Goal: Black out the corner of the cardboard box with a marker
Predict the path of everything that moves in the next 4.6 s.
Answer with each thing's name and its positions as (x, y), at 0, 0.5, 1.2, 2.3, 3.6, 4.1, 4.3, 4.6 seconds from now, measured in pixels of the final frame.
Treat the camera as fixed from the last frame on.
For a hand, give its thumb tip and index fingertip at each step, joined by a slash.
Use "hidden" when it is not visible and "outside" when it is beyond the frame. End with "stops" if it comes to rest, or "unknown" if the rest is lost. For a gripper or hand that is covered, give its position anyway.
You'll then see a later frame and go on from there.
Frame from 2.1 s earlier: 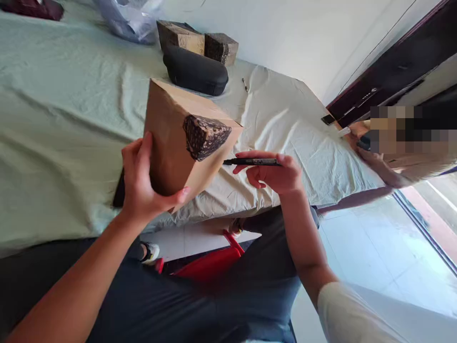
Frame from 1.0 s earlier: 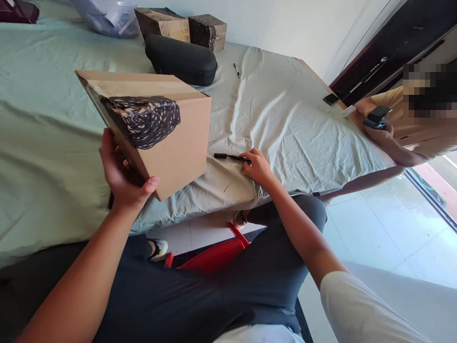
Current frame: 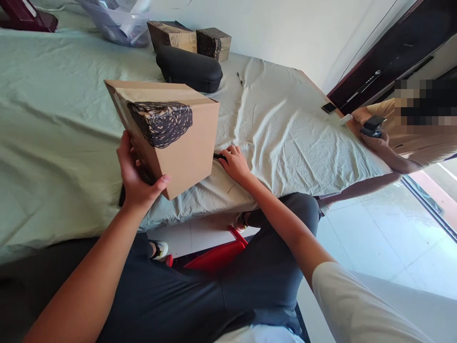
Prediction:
large cardboard box with a blackened corner: (170, 135) (167, 136) (199, 142) (199, 145) (206, 145) (190, 148) (188, 144) (202, 143)
black marker: (222, 156) (235, 153) (246, 163) (246, 163) hidden hidden hidden hidden
black marker cap: (216, 155) (229, 149) (237, 158) (237, 158) hidden hidden hidden hidden
black smartphone: (122, 196) (122, 196) (146, 180) (116, 145) (113, 172) stops
left hand: (173, 189)/(128, 133) (163, 186)/(126, 131) (173, 176)/(161, 158) (147, 164)/(86, 123) (142, 160)/(174, 149) (133, 146)/(168, 157) unknown
right hand: (220, 159)/(218, 156) (233, 154)/(230, 155) (218, 185)/(222, 147) (213, 188)/(220, 147) unknown

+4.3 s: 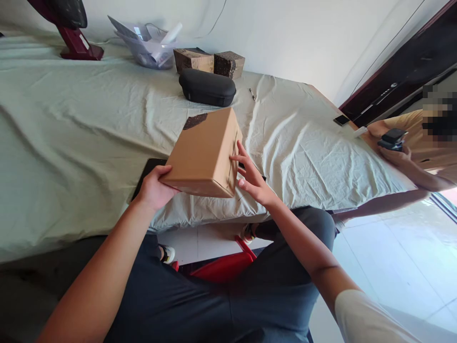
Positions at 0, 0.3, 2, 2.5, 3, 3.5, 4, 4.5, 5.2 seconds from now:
large cardboard box with a blackened corner: (205, 154) (218, 154) (231, 159) (222, 165) (218, 163) (197, 163) stops
right hand: (235, 184)/(227, 159) (245, 177)/(226, 150) (251, 173)/(246, 165) unknown

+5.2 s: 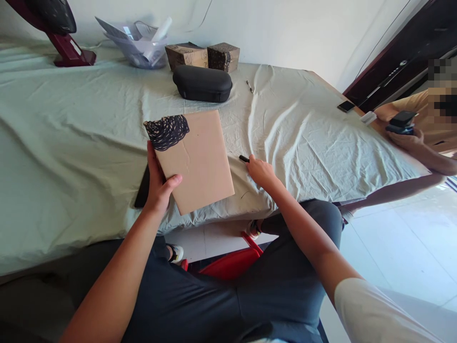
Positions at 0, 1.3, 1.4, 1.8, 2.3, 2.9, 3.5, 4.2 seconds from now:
large cardboard box with a blackened corner: (194, 160) (186, 155) (194, 159) (196, 158) (193, 156) (192, 156) (188, 154) (182, 149)
black marker: (248, 161) (321, 170) (310, 178) (270, 208) (267, 206) (265, 205) (271, 210) (265, 163)
left hand: (184, 177)/(152, 140) (203, 197)/(189, 166) (206, 199)/(199, 171) (206, 198)/(201, 168) (206, 198)/(199, 168) (206, 197)/(198, 165) (205, 195)/(192, 160) (193, 185)/(169, 144)
right hand: (247, 163)/(248, 165) (326, 146)/(263, 147) unknown

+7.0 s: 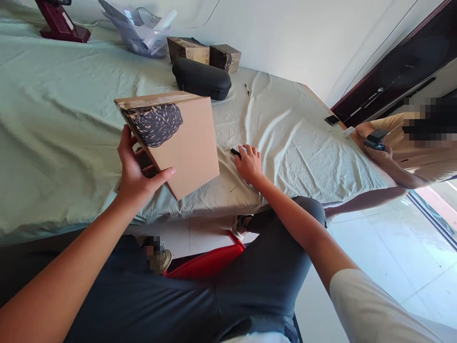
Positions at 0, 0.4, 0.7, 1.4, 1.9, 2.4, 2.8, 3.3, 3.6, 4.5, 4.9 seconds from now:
large cardboard box with a blackened corner: (175, 143) (205, 153) (210, 150) (211, 149) (213, 149) (212, 150) (212, 149) (210, 149) (209, 149) (205, 149) (208, 140)
black marker: (240, 155) (252, 164) stops
black marker cap: (234, 152) (245, 159) stops
black smartphone: (145, 164) (145, 164) (148, 166) (137, 152) (141, 158) (141, 158) (151, 161) (147, 165) (144, 160) (132, 159) (137, 163)
left hand: (178, 172)/(132, 124) (174, 170)/(177, 152) (166, 167)/(142, 163) (157, 147)/(141, 129) (163, 165)/(129, 131) (165, 166)/(132, 131) (167, 162)/(148, 139) (165, 165)/(134, 150) (161, 155)/(144, 154) (168, 162)/(149, 150) (186, 173)/(180, 137)
right hand: (237, 156)/(236, 150) (227, 190)/(224, 153) (219, 191)/(231, 149) (221, 192)/(229, 150) (220, 192)/(229, 152) (220, 192)/(228, 152) (220, 193)/(228, 151) (220, 193)/(228, 150) (219, 193)/(229, 149) (219, 193)/(229, 150) (244, 164)/(227, 148)

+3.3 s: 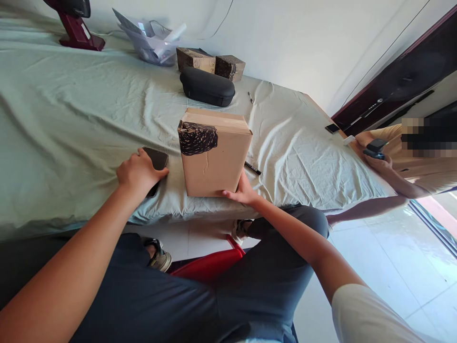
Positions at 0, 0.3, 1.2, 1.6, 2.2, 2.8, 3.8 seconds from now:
black smartphone: (154, 167) (150, 162) (139, 160) (145, 165) stops
left hand: (170, 168)/(141, 153) (167, 157)/(150, 157) (173, 164)/(155, 152) (190, 176)/(186, 141) (185, 167)/(191, 155) (186, 167)/(190, 160) (147, 140)/(179, 159)
right hand: (221, 197)/(231, 155) (221, 197)/(232, 155) (221, 196)/(232, 155) (246, 169)/(230, 153) (241, 181)/(226, 171) (241, 182)/(226, 171) (247, 181)/(236, 155)

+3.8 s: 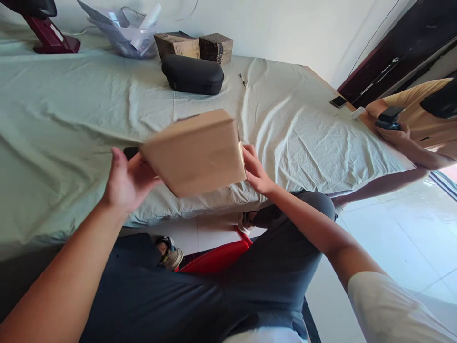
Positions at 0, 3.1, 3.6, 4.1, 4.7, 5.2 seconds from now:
large cardboard box with a blackened corner: (197, 152) hidden (203, 157) (186, 146) (204, 162) (205, 158)

